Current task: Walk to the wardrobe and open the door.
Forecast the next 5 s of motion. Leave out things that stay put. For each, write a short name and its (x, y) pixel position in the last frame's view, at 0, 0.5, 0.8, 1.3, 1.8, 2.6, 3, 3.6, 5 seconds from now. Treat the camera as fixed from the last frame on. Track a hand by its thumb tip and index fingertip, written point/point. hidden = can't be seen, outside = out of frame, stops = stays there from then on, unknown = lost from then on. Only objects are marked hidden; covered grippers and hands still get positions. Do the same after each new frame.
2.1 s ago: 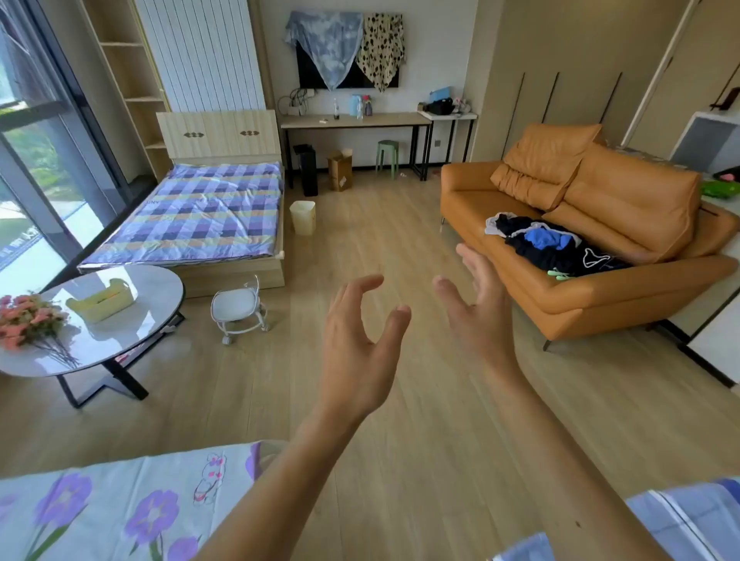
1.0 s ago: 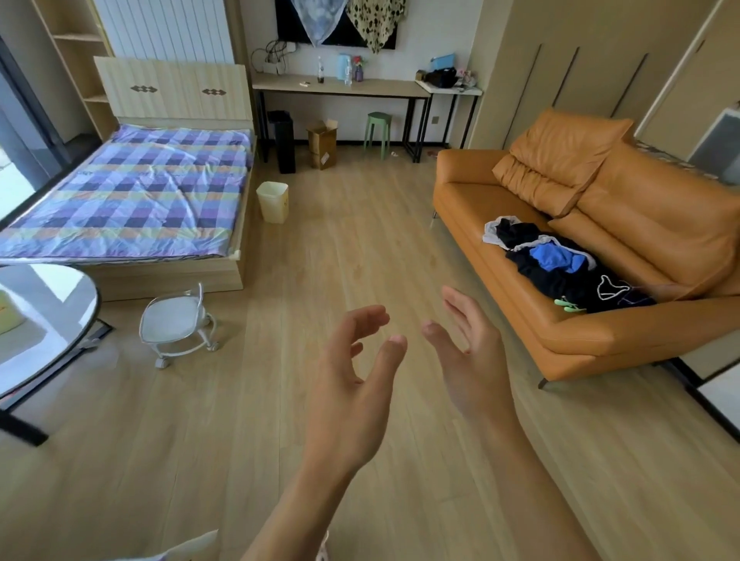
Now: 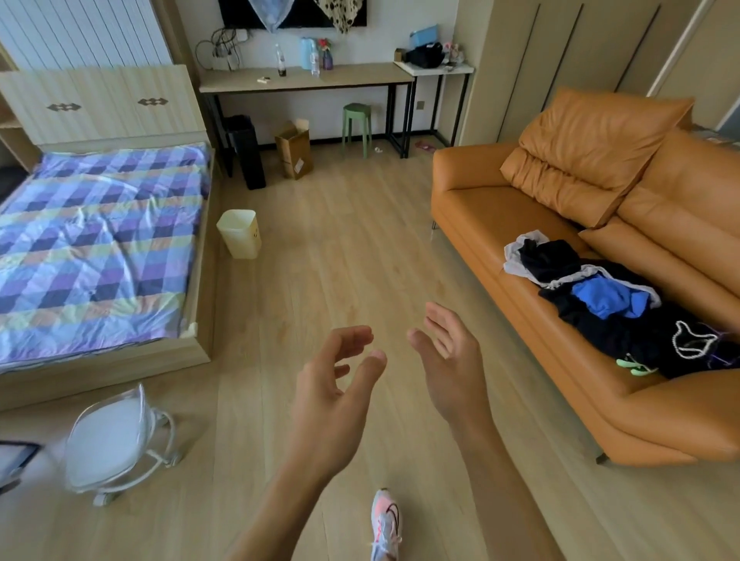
left hand: (379, 344)/(379, 328) (422, 192)/(420, 189) (418, 153)/(419, 152) (410, 95)/(412, 96) (410, 65)/(411, 62) (405, 32)/(407, 34) (413, 31)/(415, 33) (439, 20)/(440, 20) (524, 13)/(526, 14)
right hand: (408, 327)/(424, 299) (427, 205)/(436, 193) (428, 169)/(436, 160) (426, 109)/(435, 107) (419, 70)/(424, 67) (412, 48)/(419, 46) (423, 44)/(430, 42) (449, 32)/(456, 31) (532, 25)/(539, 24)

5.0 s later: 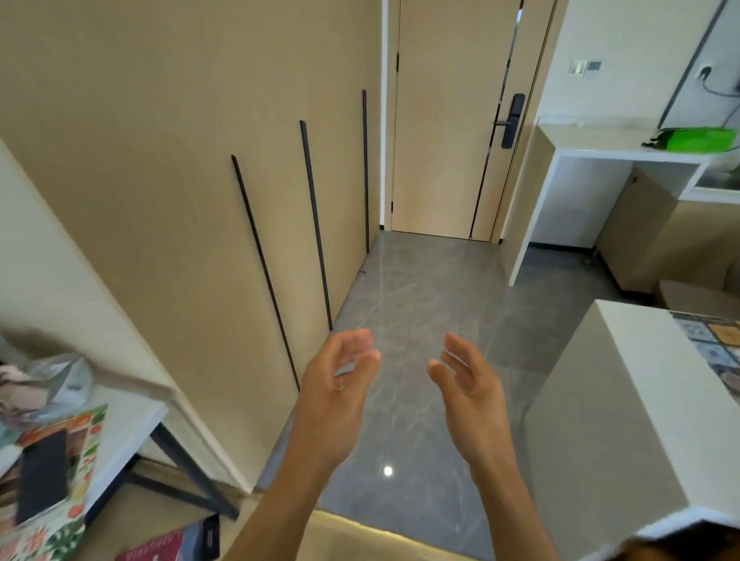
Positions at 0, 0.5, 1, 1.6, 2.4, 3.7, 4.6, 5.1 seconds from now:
wooden wardrobe door with black handle: (332, 145) (332, 145) (332, 145) (332, 145) (305, 124) (375, 119) (383, 102) (389, 99)
left hand: (374, 348)/(375, 337) (410, 217)/(413, 214) (410, 175)/(412, 172) (354, 139)/(354, 136) (324, 124)/(320, 123) (413, 94)/(406, 84) (427, 98)/(422, 93) (422, 98)/(417, 92)
right hand: (432, 361)/(445, 333) (439, 237)/(449, 226) (431, 189)/(437, 182) (373, 145)/(371, 141) (308, 137)/(302, 133) (407, 123)/(410, 119) (421, 129)/(426, 110) (418, 132)/(424, 115)

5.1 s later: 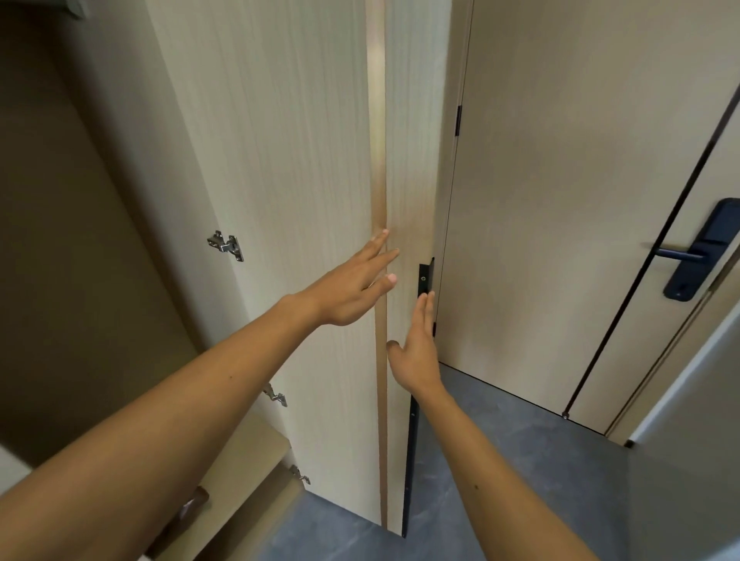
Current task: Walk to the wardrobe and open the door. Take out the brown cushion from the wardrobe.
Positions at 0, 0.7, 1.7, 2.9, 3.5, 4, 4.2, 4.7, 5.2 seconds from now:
wooden wardrobe door with black handle: (324, 249) (347, 370) stops
plain wooden wardrobe door: (12, 468) (12, 468) outside hidden hidden outside stops
brown leather cushion: (179, 518) (179, 518) (179, 518) (179, 518) (179, 518) (179, 518) (179, 518) (179, 518) outside
left hand: (395, 277)/(394, 247) (47, 305)/(47, 270) outside unknown
right hand: (395, 344)/(427, 295) (106, 433)/(133, 370) outside unknown

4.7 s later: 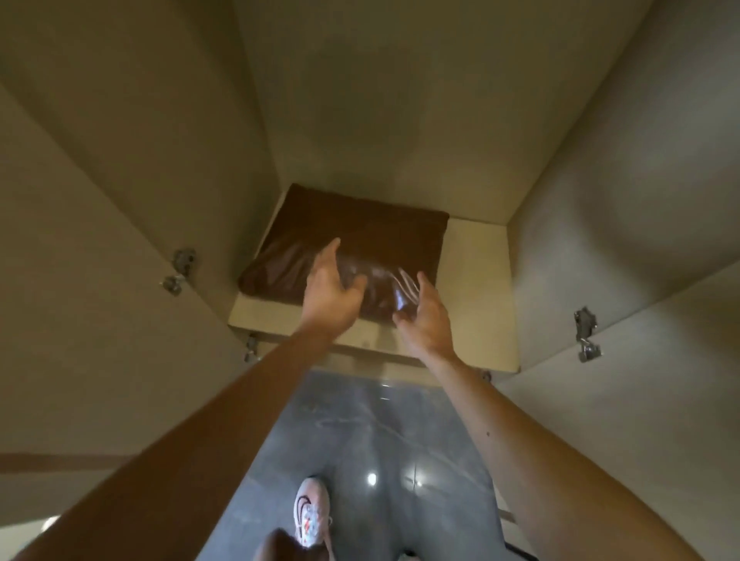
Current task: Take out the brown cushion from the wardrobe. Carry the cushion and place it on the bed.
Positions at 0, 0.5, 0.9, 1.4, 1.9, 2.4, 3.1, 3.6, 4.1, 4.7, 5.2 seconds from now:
brown leather cushion: (347, 249) (352, 282) (368, 314) (372, 316) (372, 337) (367, 319) (363, 318) (381, 309) outside hidden hidden
left hand: (362, 276)/(336, 238) (387, 309)/(369, 283) (381, 314)/(355, 288) (369, 322)/(347, 293) (353, 342)/(339, 320) (341, 293)/(320, 294) (332, 304)/(311, 289) (317, 304)/(274, 263) outside unknown
right hand: (393, 313)/(420, 272) (414, 319)/(426, 307) (364, 363)/(366, 360) (408, 292)/(425, 276) (419, 313)/(427, 317) (400, 284)/(415, 288) (401, 297)/(422, 292) (452, 267)/(475, 268) (448, 491)/(479, 382) unknown

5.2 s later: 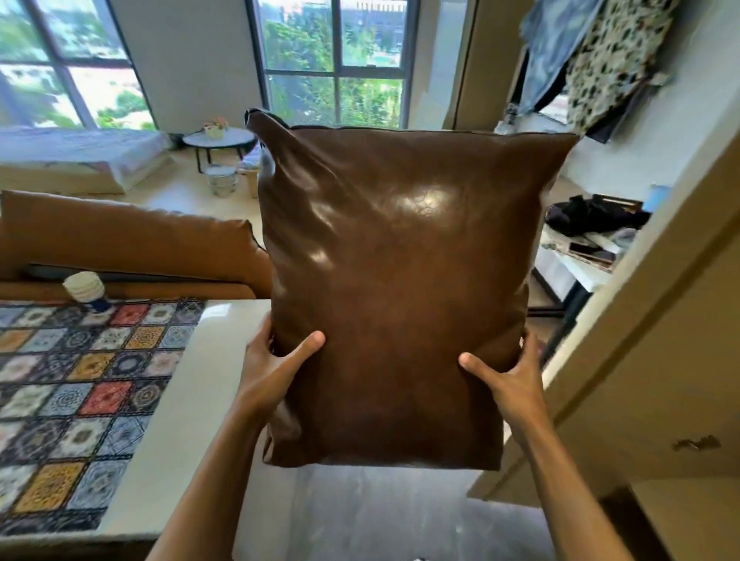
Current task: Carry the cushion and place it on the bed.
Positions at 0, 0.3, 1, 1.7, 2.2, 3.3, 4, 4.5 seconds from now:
brown leather cushion: (399, 295) (399, 242) (391, 172) (391, 124) (352, 108) (258, 87) (182, 81) (125, 73)
left hand: (322, 333)/(293, 301) (343, 262)/(322, 249) (360, 175)/(343, 179) (371, 126)/(361, 127) (337, 112)/(330, 113) (252, 89)/(246, 89) (175, 80)/(167, 84) (121, 74)/(111, 77)
right hand: (458, 355)/(508, 316) (449, 277)/(480, 250) (424, 177)/(435, 178) (413, 128)/(421, 128) (372, 110)/(377, 112) (274, 91)/(274, 91) (198, 83)/(198, 84) (142, 76)/(142, 77)

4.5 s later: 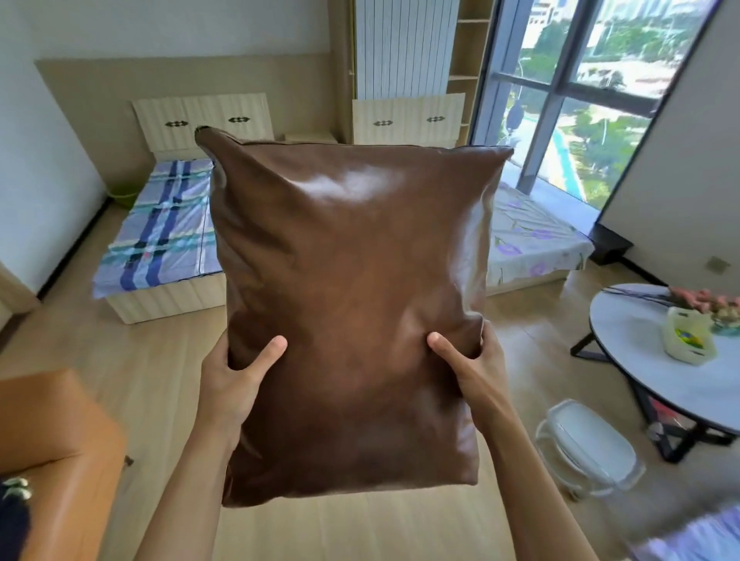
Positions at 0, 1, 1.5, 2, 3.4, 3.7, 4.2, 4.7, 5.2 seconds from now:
brown leather cushion: (353, 312) (323, 145) (326, 117) (353, 100) (378, 87) (387, 94) (395, 118) (403, 140) (407, 147)
left hand: (284, 338)/(269, 319) (294, 144)/(287, 147) (303, 116)/(296, 120) (334, 101)/(331, 99) (366, 80)/(365, 85) (378, 85)/(378, 89) (394, 107)/(394, 113) (403, 130)/(404, 134) (407, 140)/(407, 140)
right hand: (431, 337)/(450, 323) (350, 153)/(362, 152) (347, 126)/(356, 123) (368, 108)/(377, 110) (386, 92)/(392, 95) (394, 96)/(400, 100) (404, 121)/(407, 127) (411, 141)/(414, 146) (410, 146)/(418, 151)

